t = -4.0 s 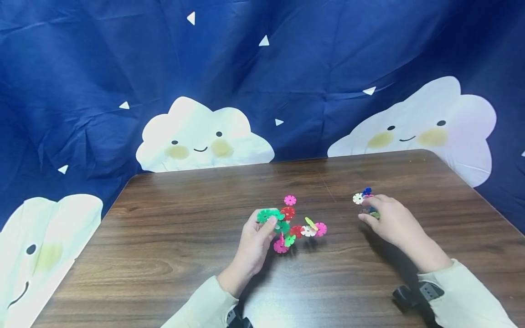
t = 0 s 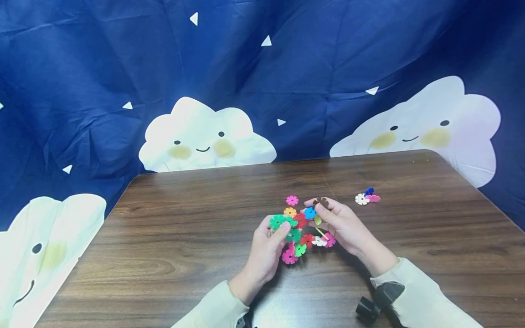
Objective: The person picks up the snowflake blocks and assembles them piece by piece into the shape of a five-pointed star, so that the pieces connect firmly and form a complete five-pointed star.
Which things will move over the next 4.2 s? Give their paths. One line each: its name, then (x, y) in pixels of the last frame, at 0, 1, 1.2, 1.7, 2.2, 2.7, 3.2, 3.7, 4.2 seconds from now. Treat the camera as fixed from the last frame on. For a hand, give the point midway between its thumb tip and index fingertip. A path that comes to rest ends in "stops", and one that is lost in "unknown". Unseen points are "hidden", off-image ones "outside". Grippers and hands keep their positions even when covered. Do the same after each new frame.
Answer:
large multicolored snowflake block assembly: (297, 237) (300, 237) (301, 236) (295, 227) (296, 220) (299, 220) (304, 224) (302, 231) (299, 238)
brown, blue and yellow snowflake cluster: (317, 210) (314, 211) (315, 211) (301, 200) (298, 189) (301, 190) (301, 197) (287, 205) (281, 217)
left hand: (294, 223) (294, 224) (295, 224) (284, 214) (283, 209) (287, 210) (290, 219) (279, 219) (290, 220)
right hand: (317, 206) (312, 206) (314, 205) (351, 196) (329, 211) (319, 219) (322, 220) (321, 224) (314, 231)

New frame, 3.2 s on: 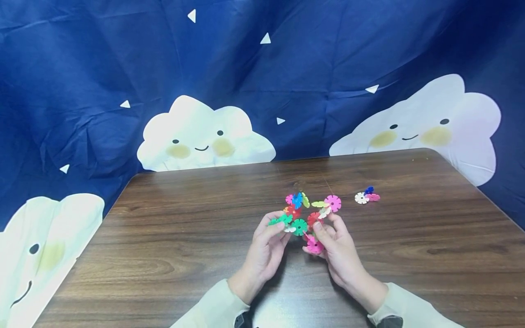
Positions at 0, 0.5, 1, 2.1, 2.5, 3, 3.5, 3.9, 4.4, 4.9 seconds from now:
large multicolored snowflake block assembly: (304, 223) (302, 230) (299, 238) (300, 242) (300, 243) (300, 243) (300, 244) (303, 245) (296, 241) (296, 239)
brown, blue and yellow snowflake cluster: (301, 197) (287, 204) (280, 216) (275, 221) (275, 221) (275, 221) (276, 222) (280, 222) (270, 219) (271, 219)
pink snowflake block: (290, 199) (290, 199) (290, 199) (290, 199) (290, 199) (291, 197) (292, 197) (295, 198) (299, 201) (313, 197)
left hand: (289, 219) (278, 219) (290, 219) (284, 222) (284, 222) (283, 221) (284, 223) (287, 223) (281, 221) (281, 220)
right hand: (322, 219) (321, 224) (314, 231) (321, 202) (303, 193) (293, 197) (297, 199) (301, 201) (308, 198) (319, 194)

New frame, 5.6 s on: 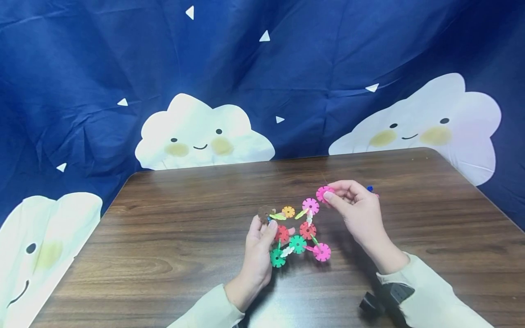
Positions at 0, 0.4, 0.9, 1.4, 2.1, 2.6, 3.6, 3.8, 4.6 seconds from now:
pink snowflake block: (325, 194) (308, 211) (299, 220) (299, 221) (298, 218) (298, 219) (289, 219) stops
left hand: (282, 217) (282, 217) (283, 216) (286, 218) (290, 218) (291, 225) (284, 221) stops
right hand: (331, 191) (314, 208) (304, 220) (301, 221) (301, 218) (304, 218) (363, 189) stops

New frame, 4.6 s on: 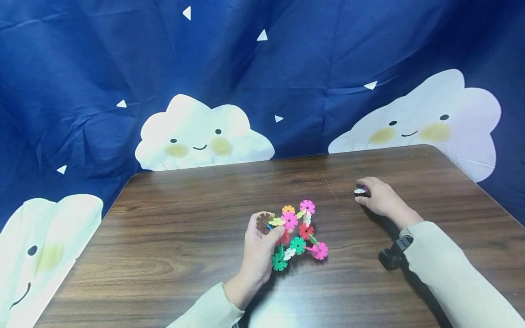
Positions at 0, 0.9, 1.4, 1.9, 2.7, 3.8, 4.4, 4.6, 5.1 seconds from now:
white, blue and pink snowflake cluster: (362, 190) (363, 184) (353, 187) (350, 189) (322, 214) (314, 216) (313, 216) (306, 212) (300, 206)
left hand: (285, 223) (287, 224) (287, 224) (289, 225) (295, 227) (296, 230) (297, 229) (292, 227) (287, 223)
right hand: (362, 189) (364, 184) (354, 186) (349, 184) (322, 211) (317, 216) (314, 215) (319, 208) (321, 205)

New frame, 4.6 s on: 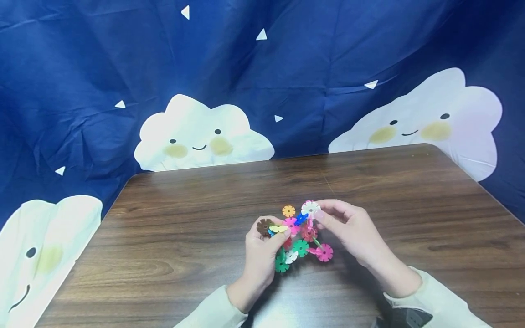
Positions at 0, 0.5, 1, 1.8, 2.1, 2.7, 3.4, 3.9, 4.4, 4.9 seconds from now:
large multicolored snowflake block assembly: (297, 241) (297, 238) (299, 241) (310, 248) (309, 248) (306, 248) (305, 251) (304, 249) (290, 240) (287, 236)
brown, blue and yellow snowflake cluster: (272, 229) (268, 226) (271, 229) (287, 249) (288, 254) (284, 252) (278, 253) (276, 251) (268, 244) (265, 242)
pink snowflake block: (291, 225) (287, 222) (289, 225) (297, 241) (296, 244) (292, 242) (286, 242) (284, 241) (272, 233) (269, 231)
white, blue and pink snowflake cluster: (307, 214) (301, 207) (302, 210) (301, 226) (297, 227) (290, 224) (282, 223) (280, 221) (265, 216) (260, 214)
orange snowflake block: (289, 211) (289, 211) (289, 211) (289, 211) (289, 211) (289, 211) (289, 211) (289, 211) (293, 208) (297, 204)
left hand: (293, 227) (287, 224) (291, 227) (290, 230) (301, 233) (296, 230) (288, 229) (284, 227) (271, 219) (266, 217)
right hand: (319, 209) (322, 206) (314, 223) (316, 227) (313, 228) (313, 227) (320, 206) (300, 203) (298, 212) (300, 207)

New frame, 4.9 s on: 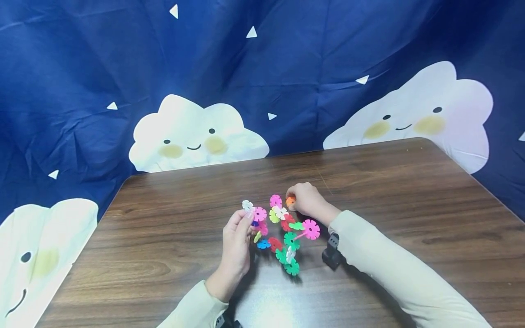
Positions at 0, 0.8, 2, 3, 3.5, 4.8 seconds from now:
large multicolored snowflake block assembly: (281, 233) (283, 219) (282, 206) (284, 209) (288, 217) (303, 237)
brown, blue and yellow snowflake cluster: (259, 240) (265, 232) (282, 224) (282, 226) (279, 229) (281, 246)
pink snowflake block: (262, 229) (268, 221) (281, 214) (280, 218) (280, 219) (288, 234)
white, blue and pink snowflake cluster: (253, 212) (254, 209) (263, 208) (266, 210) (265, 210) (281, 217)
orange snowflake block: (290, 201) (321, 180) (287, 203) (287, 206) (285, 209) (299, 225)
left hand: (260, 215) (264, 208) (274, 208) (277, 210) (277, 211) (291, 220)
right hand: (295, 204) (327, 178) (293, 205) (292, 209) (303, 193) (290, 215)

